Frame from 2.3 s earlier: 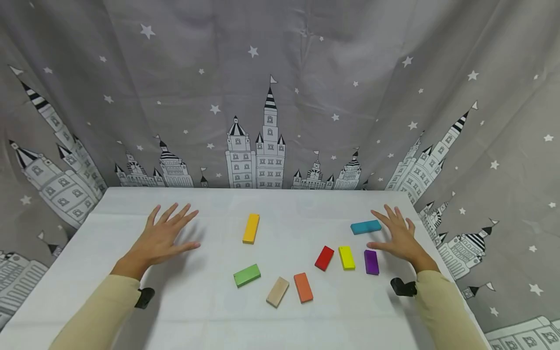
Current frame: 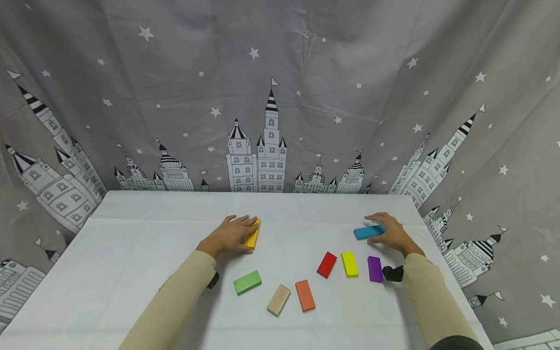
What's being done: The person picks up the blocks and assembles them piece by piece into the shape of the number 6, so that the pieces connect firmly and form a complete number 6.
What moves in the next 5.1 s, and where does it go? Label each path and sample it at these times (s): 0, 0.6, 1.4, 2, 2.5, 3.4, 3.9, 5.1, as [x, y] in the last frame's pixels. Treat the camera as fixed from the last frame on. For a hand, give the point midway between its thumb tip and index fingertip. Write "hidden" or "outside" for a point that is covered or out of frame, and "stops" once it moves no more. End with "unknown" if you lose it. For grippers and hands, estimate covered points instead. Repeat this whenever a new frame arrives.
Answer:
blue wooden block: [369, 232] [369, 232] [368, 231] [362, 229] [349, 225] [322, 219] [309, 216] [287, 208]
right hand: [355, 228] [354, 230] [354, 232] [349, 230] [336, 226] [310, 219] [298, 217] [276, 211]

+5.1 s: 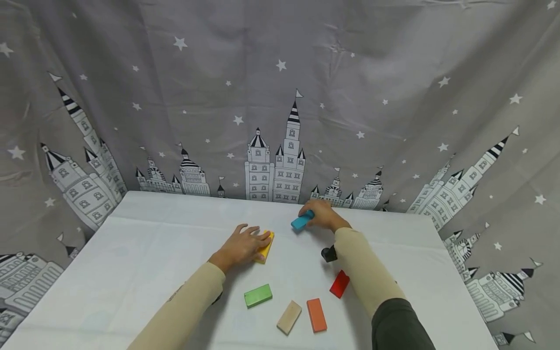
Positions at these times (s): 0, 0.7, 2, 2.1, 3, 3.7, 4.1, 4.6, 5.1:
blue wooden block: [303, 220] [291, 220] [278, 223] stops
right hand: [292, 221] [279, 222] [267, 223] [267, 223] [267, 223] [268, 222] [276, 221] [299, 223] [321, 236]

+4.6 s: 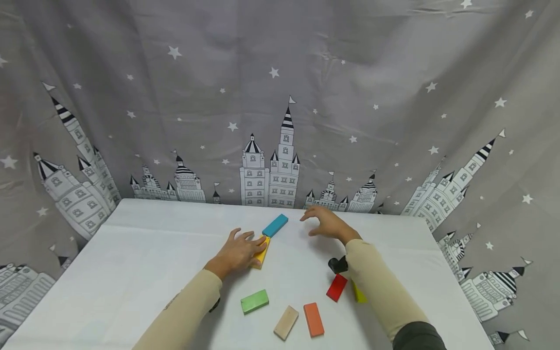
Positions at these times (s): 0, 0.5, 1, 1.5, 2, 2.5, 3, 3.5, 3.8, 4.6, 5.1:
purple wooden block: [386, 295] [386, 295] [386, 295] [386, 295] [389, 295] [390, 295] [393, 293] [390, 289] [389, 286] [380, 275] [374, 270]
right hand: [295, 227] [316, 240] [337, 254] [356, 267] [374, 287] [376, 291] [381, 290] [380, 287] [379, 286] [371, 275] [365, 268]

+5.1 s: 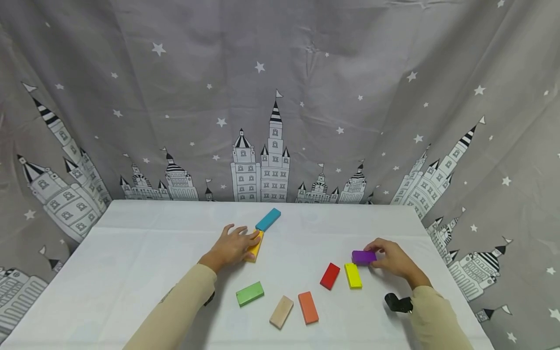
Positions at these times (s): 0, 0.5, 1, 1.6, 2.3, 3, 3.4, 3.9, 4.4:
purple wooden block: [364, 258] [352, 250] [337, 246] [314, 248] [298, 254] [284, 257] [275, 260] [266, 264] [262, 266]
right hand: [356, 257] [344, 250] [328, 246] [306, 247] [291, 252] [276, 257] [268, 259] [259, 262] [255, 265]

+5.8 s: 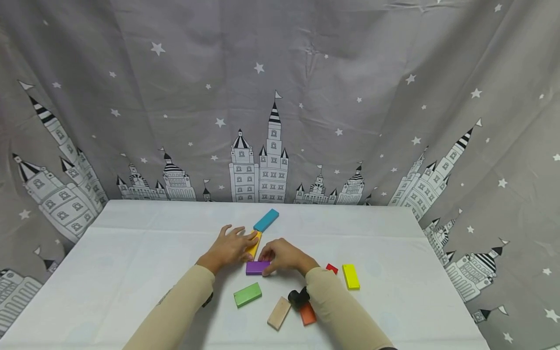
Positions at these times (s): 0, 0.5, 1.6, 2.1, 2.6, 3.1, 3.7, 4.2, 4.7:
red wooden block: [332, 269] [332, 269] [332, 269] [332, 269] [332, 269] [332, 269] [331, 279] [329, 279] [324, 277]
right hand: [251, 268] [251, 269] [251, 268] [250, 266] [274, 257] [302, 264] [318, 277] [315, 276] [312, 273]

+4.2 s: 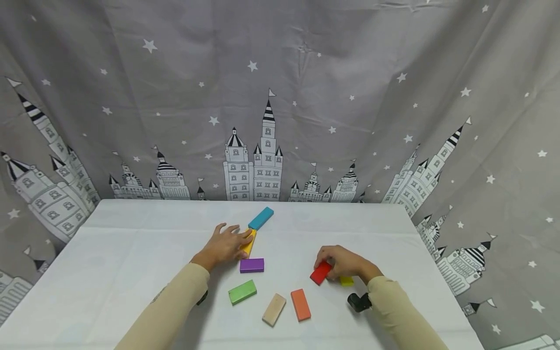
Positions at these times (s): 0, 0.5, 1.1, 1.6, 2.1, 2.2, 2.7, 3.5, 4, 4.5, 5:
red wooden block: [321, 272] [316, 271] [310, 268] [301, 266] [294, 263] [293, 263] [286, 261] [278, 260] stops
right hand: [310, 273] [307, 270] [300, 268] [293, 265] [285, 263] [284, 263] [277, 262] [268, 261] stops

